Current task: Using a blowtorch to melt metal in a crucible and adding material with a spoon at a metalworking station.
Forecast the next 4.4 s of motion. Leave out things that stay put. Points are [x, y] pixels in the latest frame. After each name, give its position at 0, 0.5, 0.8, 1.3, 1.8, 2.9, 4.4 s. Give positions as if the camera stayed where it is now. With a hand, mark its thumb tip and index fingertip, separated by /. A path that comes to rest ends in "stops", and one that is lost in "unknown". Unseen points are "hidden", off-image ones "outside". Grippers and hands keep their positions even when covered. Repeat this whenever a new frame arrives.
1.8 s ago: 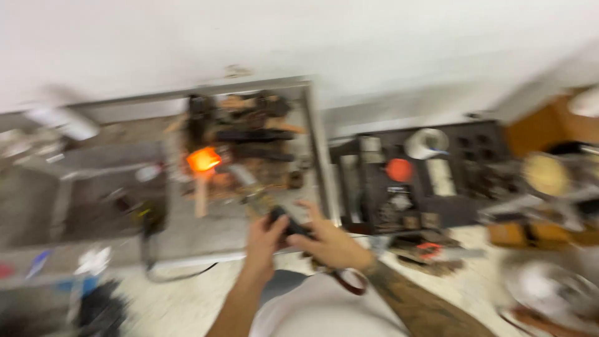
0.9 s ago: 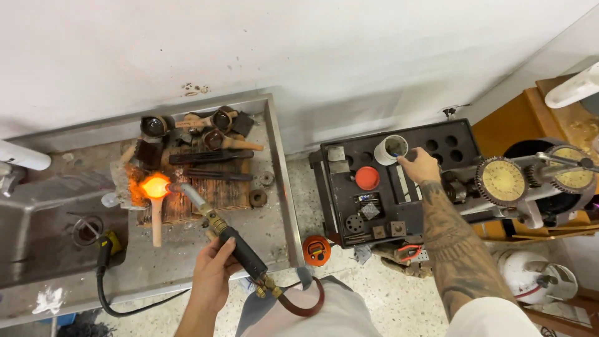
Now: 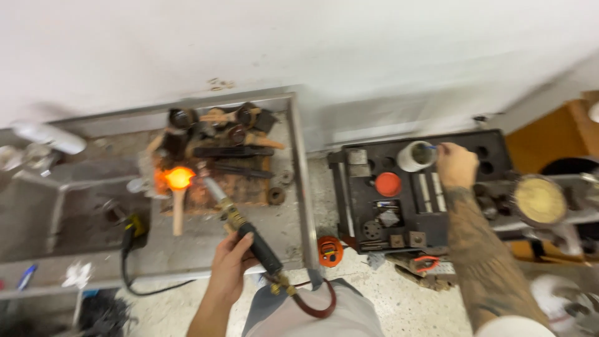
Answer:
blowtorch with black handle: [244, 228] [242, 231] [239, 231] [235, 232] stops
blue-handled spoon: [431, 148] [321, 142] [255, 145] [277, 147] [260, 149] [240, 146] [445, 159]
right hand: [440, 146]/[441, 146] [341, 142]/[341, 140] [271, 140]/[269, 144] [290, 144]/[289, 145] [271, 145]/[273, 143] [250, 138]/[255, 146] [464, 169]/[451, 172]

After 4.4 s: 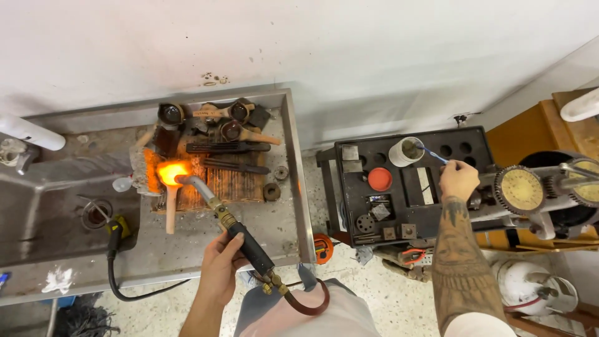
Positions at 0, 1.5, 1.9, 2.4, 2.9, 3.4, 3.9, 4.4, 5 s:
blowtorch with black handle: [235, 229] [242, 215] [242, 211] [239, 211] [235, 214] [234, 212] [244, 217] [277, 195] [300, 180]
crucible with wooden handle: [172, 185] [172, 185] [172, 185] [169, 186] [173, 182] [172, 181] [171, 170] [195, 156] [208, 152]
blue-handled spoon: [434, 154] [421, 157] stops
left hand: [241, 234]/[246, 230] [249, 219]/[258, 217] [210, 237]/[215, 227] [163, 225]/[168, 221] [173, 218]/[187, 217] [169, 215]/[184, 211] [168, 208]/[182, 207] [191, 190]/[204, 193] [204, 186]/[216, 188]
right hand: [452, 163]/[440, 166] [251, 232]/[247, 207] [254, 231]/[251, 201] [250, 229]/[249, 201] [245, 234]/[246, 207] [242, 233]/[245, 205] [253, 242]/[258, 210] [291, 214]/[286, 188] [315, 197]/[308, 173]

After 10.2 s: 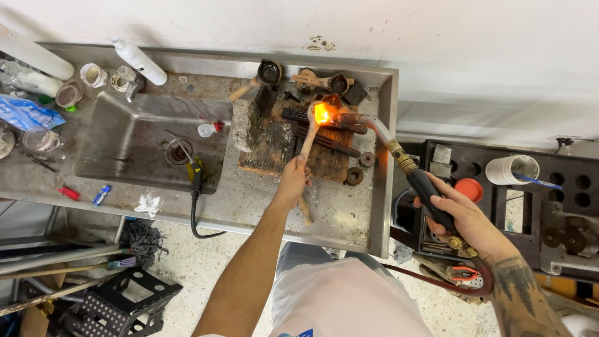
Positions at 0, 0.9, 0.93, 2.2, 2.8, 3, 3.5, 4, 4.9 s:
crucible with wooden handle: [315, 124] [316, 125] [316, 125] [315, 125] [316, 125] [316, 125] [317, 125] [316, 125] [301, 121]
left hand: [301, 157]/[311, 161] [302, 157]/[311, 162] [301, 157]/[311, 163] [301, 156]/[311, 163] [301, 156]/[311, 162] [302, 156]/[311, 163] [303, 156]/[311, 166] [302, 156]/[308, 166] [289, 158]/[297, 162]

